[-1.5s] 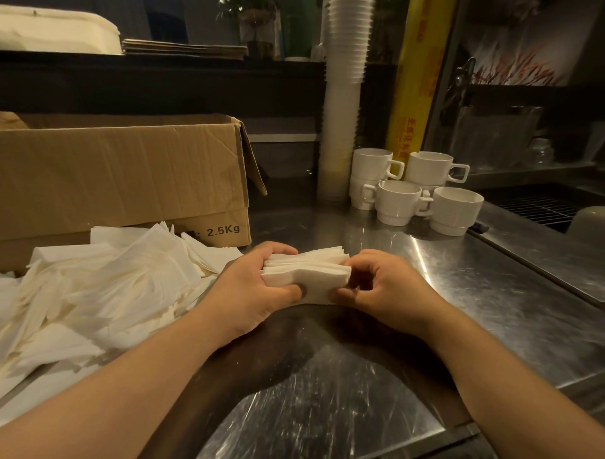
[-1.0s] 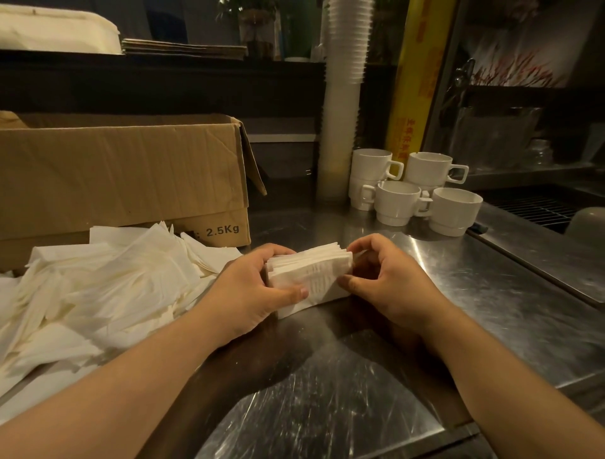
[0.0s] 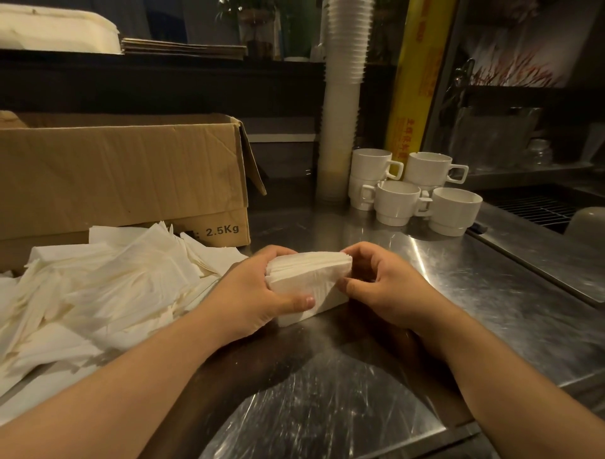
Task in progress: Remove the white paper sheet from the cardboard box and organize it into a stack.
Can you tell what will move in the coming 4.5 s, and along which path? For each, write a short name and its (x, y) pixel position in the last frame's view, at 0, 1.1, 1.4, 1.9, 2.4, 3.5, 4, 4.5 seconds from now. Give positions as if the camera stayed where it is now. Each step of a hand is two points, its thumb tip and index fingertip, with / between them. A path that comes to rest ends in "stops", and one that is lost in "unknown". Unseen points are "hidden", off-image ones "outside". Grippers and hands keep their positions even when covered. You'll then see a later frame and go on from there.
stack of white paper napkins: (310, 282) (312, 276) (324, 260) (322, 283) (309, 281) stops
left hand: (314, 302)/(300, 257) (308, 291)/(304, 266) (317, 283)/(309, 254) (306, 293)/(301, 265) (307, 296)/(297, 265) stops
right hand: (336, 283)/(334, 258) (328, 286)/(325, 260) (326, 279)/(327, 242) (323, 292)/(330, 242) (328, 294)/(328, 264) (335, 279)/(347, 275) stops

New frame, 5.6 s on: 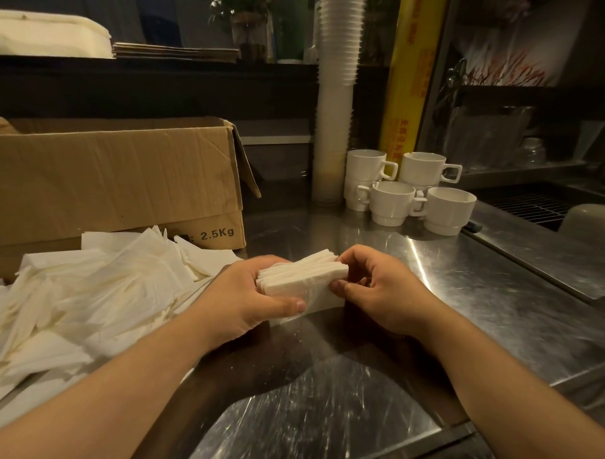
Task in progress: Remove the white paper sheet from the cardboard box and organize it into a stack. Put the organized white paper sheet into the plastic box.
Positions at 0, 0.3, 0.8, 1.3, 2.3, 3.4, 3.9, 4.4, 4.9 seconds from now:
stack of white paper napkins: (303, 284) (304, 284) (305, 283) (313, 287) (313, 287) (145, 3) outside outside outside
left hand: (303, 307)/(298, 271) (304, 303)/(299, 271) (304, 306)/(300, 270) (309, 310)/(303, 261) (306, 299)/(304, 275) outside/(134, 22) outside outside outside
right hand: (330, 282)/(330, 267) (331, 283)/(333, 265) (336, 282)/(332, 260) (323, 301)/(326, 273) (317, 304)/(315, 281) outside outside outside outside

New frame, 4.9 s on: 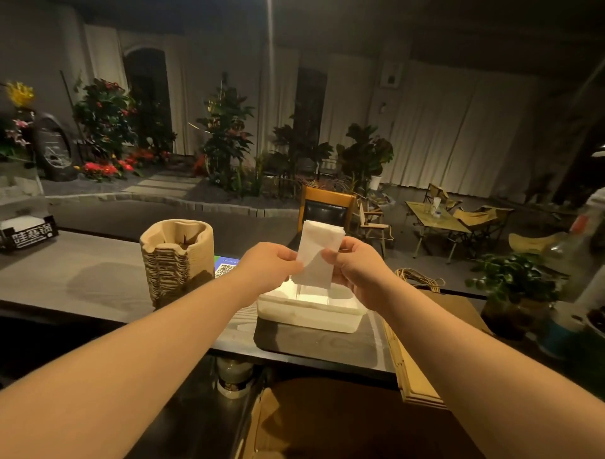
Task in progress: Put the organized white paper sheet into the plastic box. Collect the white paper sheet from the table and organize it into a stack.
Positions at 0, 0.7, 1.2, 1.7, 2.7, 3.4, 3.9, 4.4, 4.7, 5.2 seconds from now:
stack of white paper napkins: (318, 256) (313, 284) (316, 291) (316, 291) hidden hidden hidden hidden hidden hidden
left hand: (301, 262)/(302, 258) (298, 279)/(302, 278) (299, 280)/(300, 287) (322, 273)/(323, 274) outside outside outside outside outside outside
right hand: (321, 254)/(324, 244) (321, 297)/(322, 297) (324, 296)/(328, 297) (331, 281)/(330, 282) outside outside outside outside outside outside

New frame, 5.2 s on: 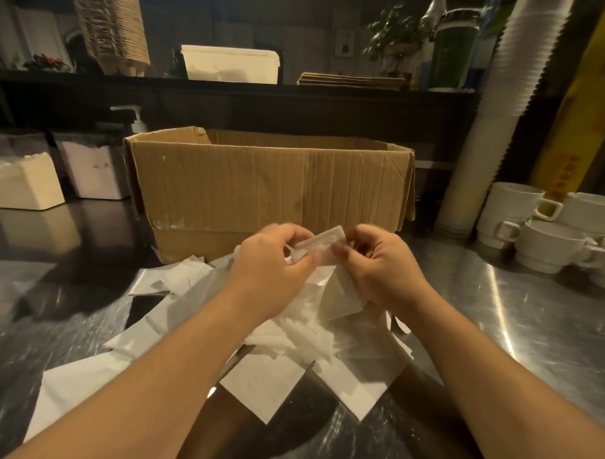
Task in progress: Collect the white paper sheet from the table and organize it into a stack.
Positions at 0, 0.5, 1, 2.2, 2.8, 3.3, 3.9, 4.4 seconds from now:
bunch of white paper napkins: (319, 248) (371, 218) (314, 229) (311, 236) (265, 237) stops
folded white paper napkins: hidden hidden hidden hidden hidden hidden (318, 260) (342, 253)
left hand: (318, 247)/(315, 238) (309, 220)/(310, 213) (327, 235)/(323, 216) (325, 234)/(322, 222) (250, 194)/(279, 204) stops
right hand: (334, 243)/(332, 245) (395, 199)/(394, 190) (329, 226)/(333, 214) (342, 214)/(330, 217) (304, 277)/(307, 276) (299, 303)/(309, 256) (325, 274)/(313, 261) (352, 239)/(346, 243)

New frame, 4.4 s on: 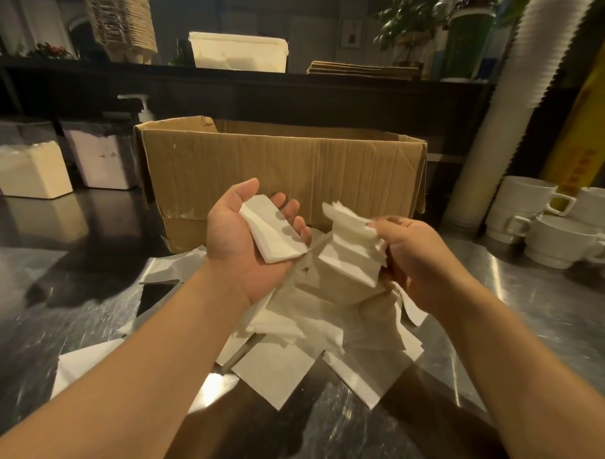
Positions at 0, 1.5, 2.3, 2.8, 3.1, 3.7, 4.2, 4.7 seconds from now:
bunch of white paper napkins: (272, 229) (269, 226) (278, 229) (298, 244) (314, 255) (303, 250) (290, 239) (290, 238)
folded white paper napkins: (353, 244) (336, 250) (353, 245) (332, 242) (318, 257) (305, 252) (292, 240) (291, 240)
left hand: (264, 186)/(291, 198) (258, 183)/(285, 192) (272, 188)/(299, 198) (303, 193)/(347, 212) (328, 205)/(354, 229) (312, 203)/(340, 226) (293, 194)/(321, 211) (292, 195)/(321, 209)
right hand: (363, 230)/(357, 234) (345, 248)/(345, 251) (357, 228)/(355, 228) (344, 230)/(337, 224) (333, 228)/(346, 205) (371, 212)/(367, 207) (342, 243)/(353, 241) (343, 247)/(348, 234)

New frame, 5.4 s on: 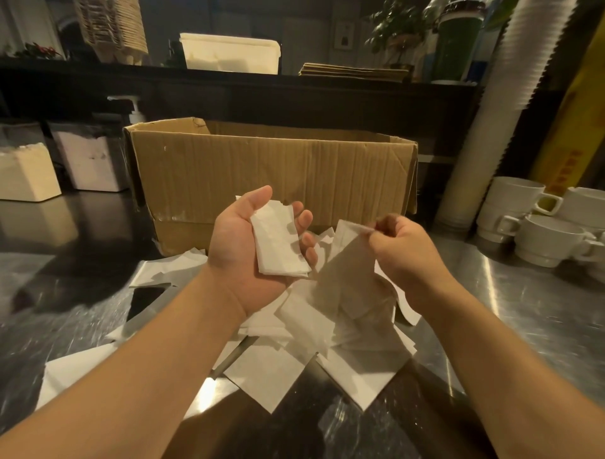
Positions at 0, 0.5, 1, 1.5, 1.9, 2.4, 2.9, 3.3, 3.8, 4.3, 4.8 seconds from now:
bunch of white paper napkins: (279, 238) (279, 239) (280, 239) (280, 240) (280, 241) (280, 241) (279, 241) (287, 243) (306, 255) (308, 268) (307, 270)
folded white paper napkins: (352, 265) (346, 274) (343, 275) (342, 275) (341, 275) (341, 278) (347, 271) (342, 254) (320, 249) (312, 261) (312, 263)
left hand: (278, 195)/(308, 208) (280, 196)/(309, 209) (281, 196)/(310, 209) (282, 197)/(311, 209) (283, 198)/(311, 211) (282, 198)/(311, 211) (281, 198)/(309, 210) (293, 200)/(322, 212) (321, 204)/(349, 223) (343, 256)/(357, 240) (340, 254)/(355, 242)
right hand: (366, 232)/(362, 231) (349, 255)/(343, 236) (347, 249)/(347, 235) (344, 249)/(340, 233) (345, 250)/(337, 222) (343, 249)/(338, 238) (348, 242)/(349, 240) (344, 226)/(341, 222) (338, 221)/(337, 213) (329, 231)/(328, 212) (330, 227)/(335, 218)

